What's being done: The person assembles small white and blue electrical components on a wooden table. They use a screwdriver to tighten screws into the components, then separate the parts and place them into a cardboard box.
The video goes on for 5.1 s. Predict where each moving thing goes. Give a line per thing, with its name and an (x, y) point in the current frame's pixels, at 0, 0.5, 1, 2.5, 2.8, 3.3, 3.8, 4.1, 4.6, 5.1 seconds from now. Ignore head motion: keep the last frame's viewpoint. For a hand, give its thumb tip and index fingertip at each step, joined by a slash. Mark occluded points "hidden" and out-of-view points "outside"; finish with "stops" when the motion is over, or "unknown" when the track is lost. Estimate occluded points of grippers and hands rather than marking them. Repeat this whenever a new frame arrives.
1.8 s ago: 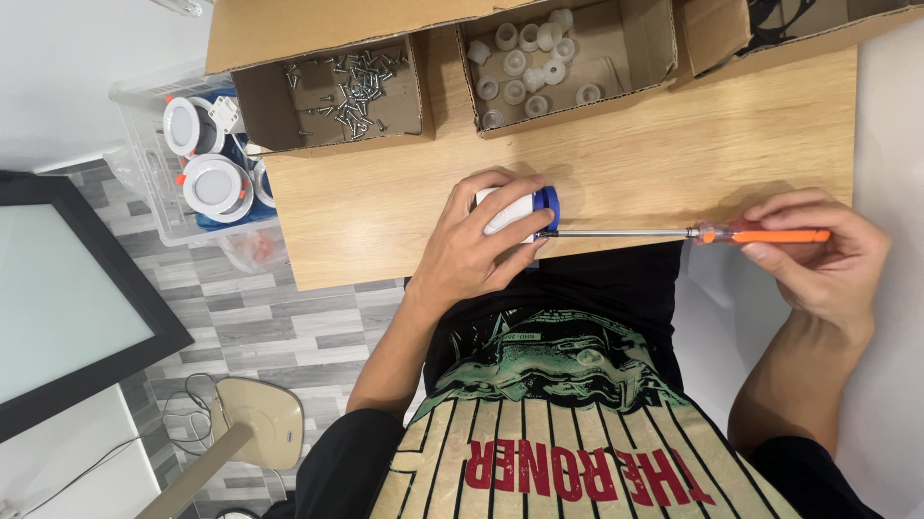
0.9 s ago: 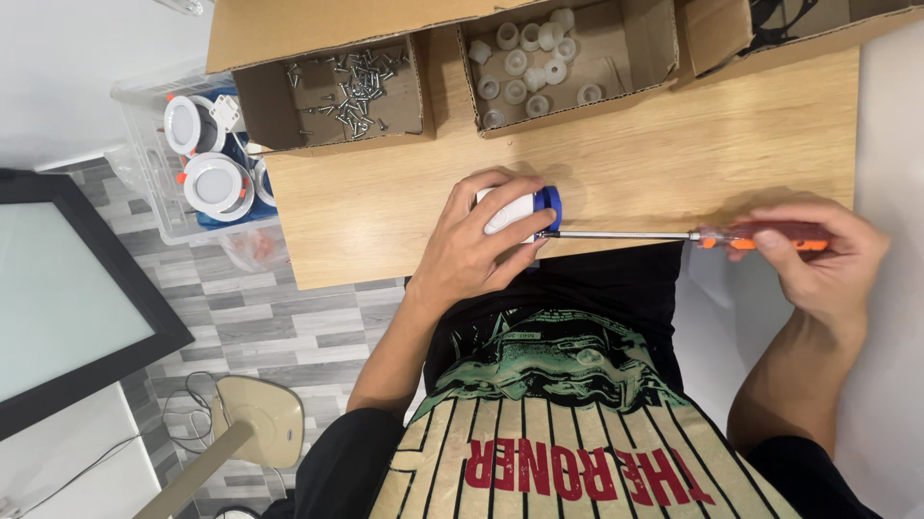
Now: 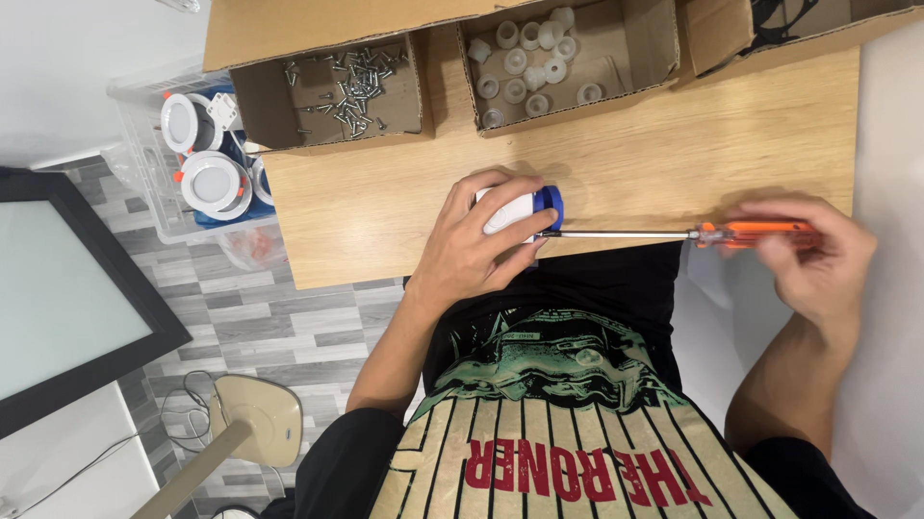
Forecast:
orange-handled screwdriver: (693, 235) (691, 233) (693, 231) (717, 221) (716, 220) (720, 217) (713, 217) (710, 223) (703, 232) (699, 233)
left hand: (544, 234)/(552, 214) (544, 232)/(553, 213) (534, 232)/(551, 215) (411, 145)/(400, 163) (395, 160)/(385, 161) (548, 239)/(524, 185) (554, 229)/(538, 196) (557, 240)/(548, 203) (553, 239)/(550, 210) (552, 235)/(552, 214)
right hand: (758, 240)/(746, 208) (752, 244)/(751, 204) (751, 248)/(758, 205) (802, 241)/(801, 228) (786, 239)/(811, 223) (815, 215)/(824, 210) (805, 214)/(815, 210) (799, 217)/(810, 214) (784, 225)/(800, 218) (778, 209)/(763, 216)

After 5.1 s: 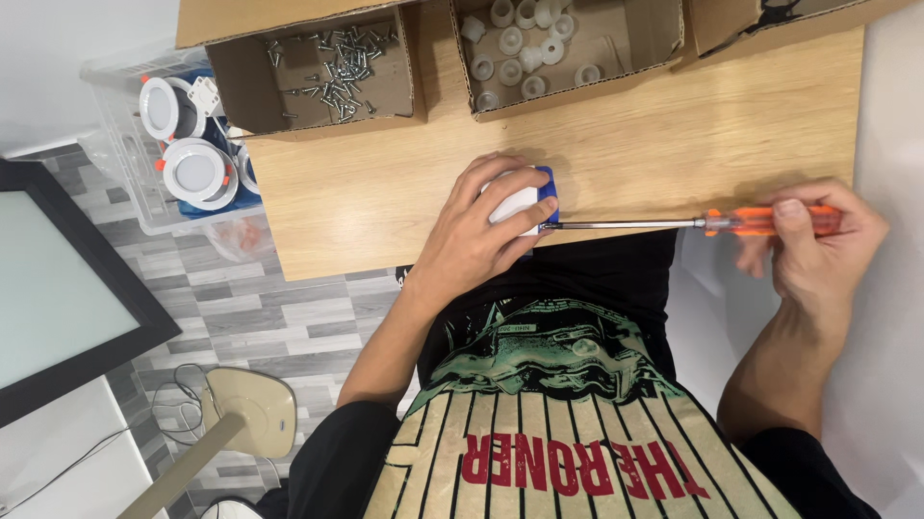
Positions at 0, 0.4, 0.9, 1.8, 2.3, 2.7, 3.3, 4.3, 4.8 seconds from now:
right hand: (782, 197)/(766, 205) (761, 231)/(775, 207) (761, 219)/(756, 207) (766, 211)/(748, 199) (746, 254)/(761, 203) (758, 233)/(775, 211) (755, 230)/(765, 214) (761, 213)/(745, 203) (758, 229)/(756, 203)

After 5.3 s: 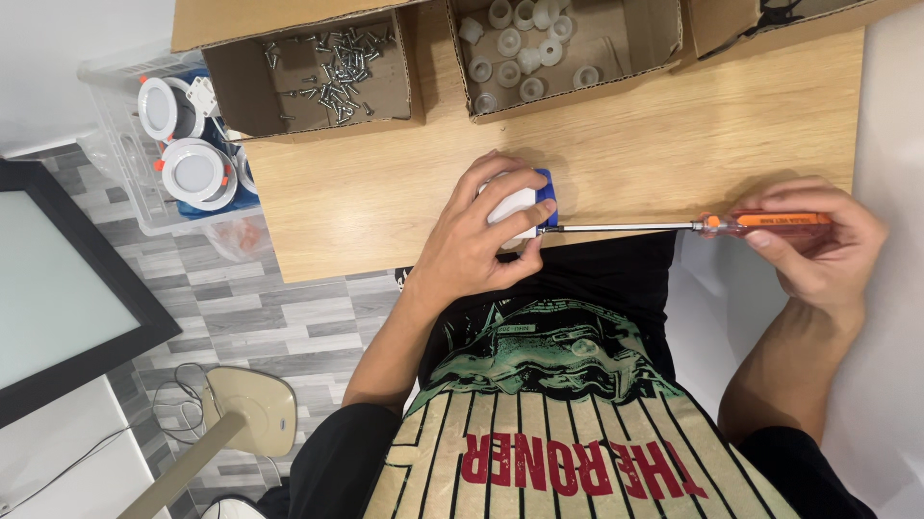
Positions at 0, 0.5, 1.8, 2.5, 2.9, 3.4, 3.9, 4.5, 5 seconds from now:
orange-handled screwdriver: (694, 226) (695, 229) (691, 232) (702, 237) (711, 241) (718, 201) (690, 188) (665, 151) (658, 154)
blue socket with black core: (547, 198) (547, 198) (546, 199) (544, 198) (544, 195) (545, 202) (545, 202) (550, 216) (541, 217)
white square socket housing: (511, 205) (511, 205) (510, 206) (509, 205) (508, 201) (510, 205) (510, 205) (516, 223) (528, 218)
left hand: (537, 229)/(549, 209) (536, 228)/(547, 209) (536, 229)/(548, 211) (538, 232)/(546, 211) (555, 243)/(558, 232) (360, 105)/(346, 113) (517, 211)/(494, 182) (572, 246)/(563, 178) (570, 250)/(565, 183)
right hand: (746, 233)/(771, 206) (747, 240)/(772, 218) (759, 243)/(751, 197) (759, 264)/(797, 267) (774, 267)/(816, 272) (769, 230)/(813, 238) (724, 211)/(751, 201) (690, 185)/(715, 163) (547, 241)/(559, 180)

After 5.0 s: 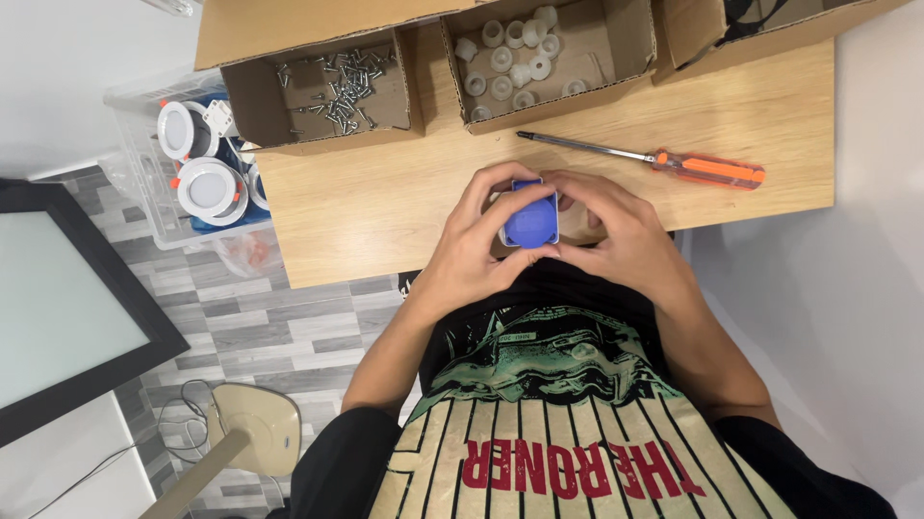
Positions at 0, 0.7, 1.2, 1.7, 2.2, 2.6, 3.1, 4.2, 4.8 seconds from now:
orange-handled screwdriver: (645, 159) (645, 159) (645, 159) (645, 159) (645, 159) (640, 168) (612, 298) (588, 272) (586, 273)
blue socket with black core: (530, 218) (521, 237) (550, 263) (422, 287) (463, 305) (482, 290) (476, 262) (521, 206) (525, 205)
white square socket housing: (520, 222) (535, 202) stops
black rubber gasket: hidden (523, 237) (557, 259) (649, 294) hidden hidden hidden hidden hidden
left hand: (558, 249)/(550, 185) (527, 286)/(507, 220) (554, 309)/(535, 249) (423, 326)/(373, 240) (470, 345)/(440, 250) (436, 295)/(456, 251) (484, 297)/(447, 271) (551, 209)/(539, 174) (558, 213)/(544, 184)
right hand: (538, 243)/(547, 184) (561, 227)/(560, 186) (575, 230)/(569, 230) (741, 281)/(722, 294) (743, 137)/(743, 125) (616, 172)/(618, 159) (622, 305)/(605, 266) (593, 285)/(574, 254) (591, 290)/(570, 254)

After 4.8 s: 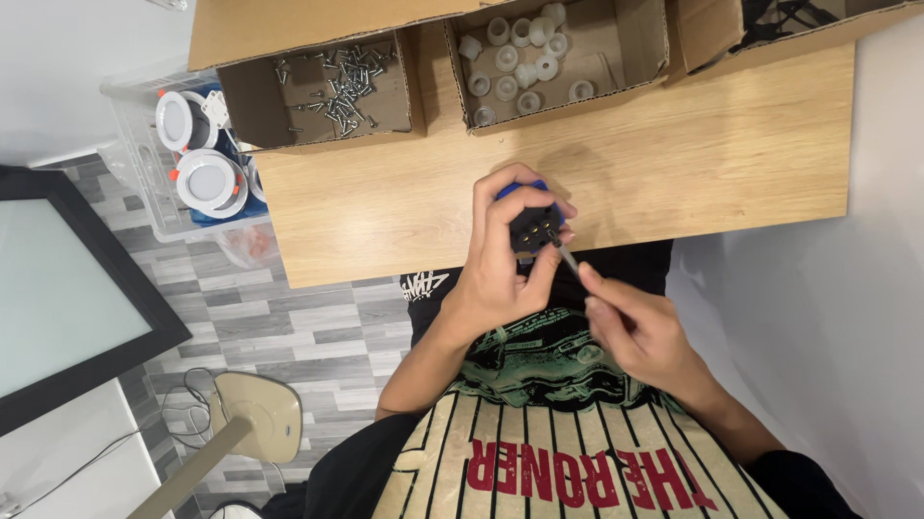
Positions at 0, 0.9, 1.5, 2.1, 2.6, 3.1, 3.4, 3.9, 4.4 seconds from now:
orange-handled screwdriver: (592, 285) (587, 297) (584, 295) (586, 295) (587, 292) (575, 312) (594, 321) (699, 176) (693, 158)
blue socket with black core: (531, 222) (524, 229) (528, 228) (530, 227) (530, 222) (532, 235) (482, 238) (453, 259) (504, 268)
left hand: (565, 229)/(552, 200) (556, 237)/(542, 209) (559, 233)/(545, 207) (557, 234)/(545, 206) (565, 230)/(547, 195) (569, 248)/(547, 213) (530, 249)/(491, 218) (474, 304)/(459, 223) (459, 248)/(527, 224)
right hand: (596, 304)/(575, 267) (586, 304)/(571, 272) (583, 308)/(565, 272) (583, 301)/(564, 266) (588, 296)/(567, 269) (577, 323)/(552, 285) (597, 328)/(555, 299) (666, 163)/(650, 163) (616, 215)/(623, 189)

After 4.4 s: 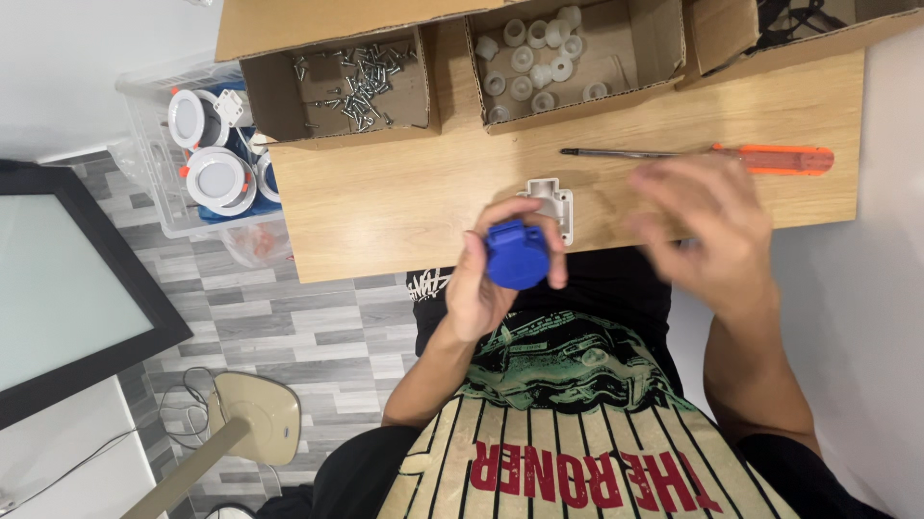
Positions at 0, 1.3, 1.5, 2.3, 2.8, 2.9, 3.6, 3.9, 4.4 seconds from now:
blue socket with black core: (515, 255) (555, 281) (568, 295) (546, 282) (554, 277) (558, 279) (547, 178) outside hidden
left hand: (471, 235)/(539, 212) (506, 269)/(580, 263) (517, 289)/(570, 279) (525, 275)/(573, 270) (579, 301)/(565, 247) (577, 297)/(570, 246) (537, 208)/(554, 137) outside (500, 149)/(474, 91)
right hand: (626, 207)/(634, 181) (549, 304)/(560, 263) (560, 330)/(567, 273) (546, 304)/(545, 270) (588, 273)/(583, 237) (589, 272)/(590, 245) (588, 242)/(613, 177) (540, 233)/(556, 177) (539, 246)/(559, 167)

